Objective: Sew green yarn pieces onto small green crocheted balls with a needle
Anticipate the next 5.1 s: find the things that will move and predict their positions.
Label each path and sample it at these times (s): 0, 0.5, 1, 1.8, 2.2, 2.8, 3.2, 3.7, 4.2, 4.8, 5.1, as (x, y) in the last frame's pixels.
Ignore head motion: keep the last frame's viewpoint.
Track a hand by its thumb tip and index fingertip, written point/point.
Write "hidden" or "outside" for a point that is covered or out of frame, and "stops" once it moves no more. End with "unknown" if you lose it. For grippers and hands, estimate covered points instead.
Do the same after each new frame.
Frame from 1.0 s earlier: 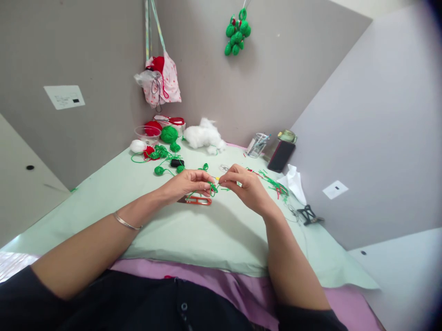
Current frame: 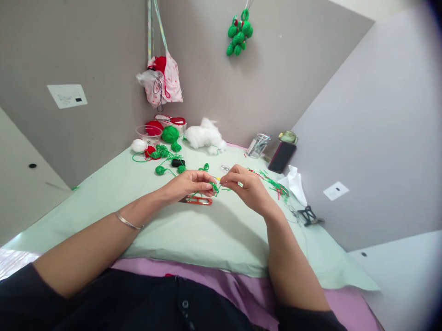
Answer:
sewing needle threaded with green yarn: (219, 183) (215, 180) (236, 170) (274, 153) (225, 171) (220, 176) (217, 180) (212, 179) (242, 164) (225, 172) (220, 177)
right hand: (226, 182)/(220, 186) (220, 181)/(212, 180) (212, 187)/(207, 188) (290, 152)/(286, 154) (233, 172)/(228, 173) (228, 176)/(223, 180) (226, 179)/(219, 182) (218, 182)/(209, 174) (245, 163)/(242, 167) (231, 174)/(226, 175) (227, 176)/(221, 178)

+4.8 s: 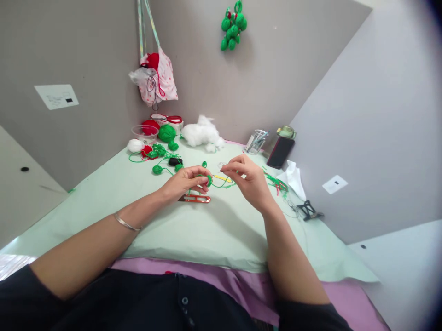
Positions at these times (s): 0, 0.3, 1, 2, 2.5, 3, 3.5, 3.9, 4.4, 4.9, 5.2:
sewing needle threaded with green yarn: (221, 169) (217, 175) (212, 176) (261, 149) (217, 175) (212, 178) (210, 175) (215, 172) (258, 150) (219, 172) (216, 175)
right hand: (228, 171)/(223, 172) (224, 173)/(218, 176) (215, 178)/(211, 176) (267, 149)/(264, 151) (223, 176)/(219, 178) (218, 178)/(214, 181) (217, 177)/(210, 176) (220, 173)/(216, 174) (265, 151)/(261, 152) (224, 173)/(219, 176) (222, 175)/(218, 178)

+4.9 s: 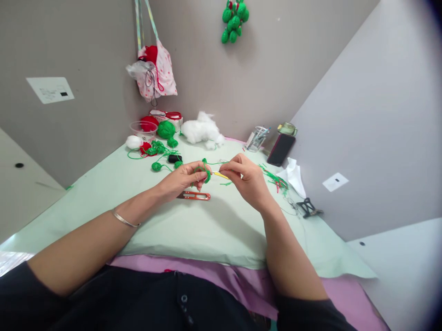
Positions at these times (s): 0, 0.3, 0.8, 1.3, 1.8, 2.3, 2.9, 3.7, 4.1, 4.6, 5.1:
small green crocheted piece with red centre: (207, 176) (207, 176) (207, 177) (208, 181) (208, 186) (200, 171) (201, 165) (199, 166) stops
orange thread snips: (195, 195) (195, 195) (195, 195) (195, 195) (195, 195) (195, 195) (195, 195) (191, 194) (205, 185) (213, 166) (212, 167)
sewing needle threaded with green yarn: (219, 169) (216, 172) (211, 170) (208, 172) (244, 152) (245, 152) (247, 152) hidden hidden hidden hidden
left hand: (209, 174)/(209, 175) (209, 174)/(209, 175) (210, 175)/(206, 178) (212, 180)/(206, 183) (214, 185)/(209, 185) (203, 167)/(203, 166) (204, 165)/(202, 170) (201, 164)/(201, 165) (199, 165)/(198, 162) (196, 161)/(193, 159) (199, 163)/(195, 161)
right hand: (224, 170)/(219, 173) (222, 172)/(218, 175) (215, 175)/(213, 171) (212, 175)/(208, 177) (251, 148)/(250, 156) (257, 146)/(257, 150) (251, 148)/(250, 150) (199, 196)/(196, 191) (214, 186)/(208, 187) (219, 164)/(210, 176) (217, 166)/(209, 176)

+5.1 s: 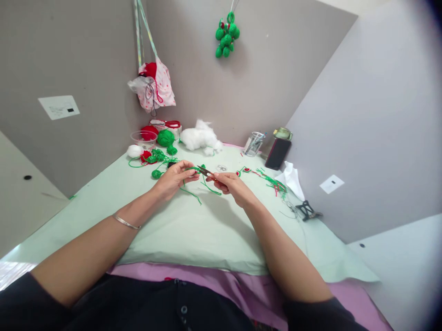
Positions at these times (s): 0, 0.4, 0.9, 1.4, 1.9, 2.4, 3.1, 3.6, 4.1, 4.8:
small green crocheted piece with red centre: (195, 170) (196, 171) (195, 169) (185, 167) hidden hidden hidden (191, 186) stops
orange thread snips: (209, 174) (208, 173) (207, 174) (199, 215) stops
sewing needle threaded with green yarn: hidden hidden hidden hidden (216, 186) (227, 162) (243, 158) (243, 156) (238, 158) (285, 150)
left hand: (197, 170)/(193, 168) (198, 171)/(194, 169) (198, 171)/(195, 169) (190, 168)/(188, 162) (204, 192)/(208, 190) (205, 185)/(205, 182) (206, 187)/(203, 182) (174, 171)/(171, 165) (184, 169)/(184, 168) (214, 181)/(215, 182)
right hand: (214, 172)/(207, 182) (213, 173)/(207, 181) (212, 175)/(207, 180) (212, 185)/(207, 189) (217, 188)/(215, 191) (231, 163)/(228, 162) (245, 158)/(247, 158) (243, 155)/(241, 156) (239, 158)/(237, 159) (282, 151)/(280, 155)

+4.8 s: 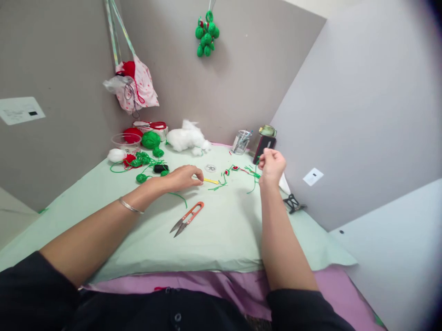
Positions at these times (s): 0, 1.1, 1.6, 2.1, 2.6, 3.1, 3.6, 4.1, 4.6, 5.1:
small green crocheted piece with red centre: (227, 172) (198, 172) (197, 172) (196, 173) (195, 175) (195, 176) stops
sewing needle threaded with green yarn: (268, 147) hidden (204, 169) (206, 170) (204, 173) (204, 174) (202, 176) (201, 177) (197, 173) (198, 170)
left hand: (201, 182)/(202, 183) (199, 175)/(197, 172) (200, 173)/(197, 173) (196, 170)/(196, 170) (197, 170)/(198, 173) (197, 171)/(199, 175) (199, 172)/(199, 177) (201, 174)/(200, 178) (200, 178)/(198, 177) (202, 179)/(199, 179)
right hand: (265, 148)/(264, 152) (201, 173)/(202, 173) (204, 170)/(204, 171) (208, 171)/(207, 173) (206, 175)/(206, 176) (206, 174)/(207, 176) (205, 175)/(205, 177) (203, 177)/(204, 178) (201, 177)/(196, 174) (202, 174)/(199, 176)

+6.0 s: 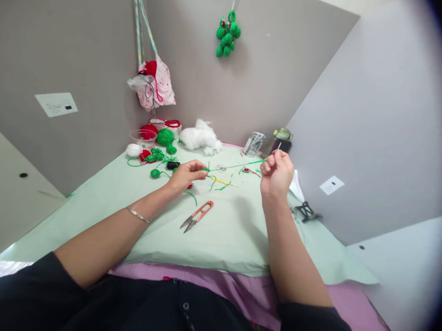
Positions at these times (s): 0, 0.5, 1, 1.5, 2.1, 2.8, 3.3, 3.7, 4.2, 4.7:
sewing needle threaded with green yarn: (279, 148) (247, 154) (216, 166) hidden hidden (220, 168) (218, 169) (217, 170) (215, 172) (211, 174)
left hand: (211, 173)/(207, 171) (212, 174)/(208, 170) (214, 177)/(206, 172) (214, 179)/(209, 173) (213, 175)/(213, 171) (212, 175)/(212, 172) (212, 176)/(213, 174) (214, 177)/(214, 176) (214, 175)/(214, 175) (215, 178)/(212, 179)
right hand: (276, 148)/(276, 155) (249, 157)/(245, 153) (214, 176)/(211, 174) (213, 178)/(209, 176) (219, 172)/(214, 170) (225, 169)/(220, 170) (225, 170)/(219, 171) (225, 170)/(219, 172) (222, 172)/(216, 173) (215, 175)/(210, 176)

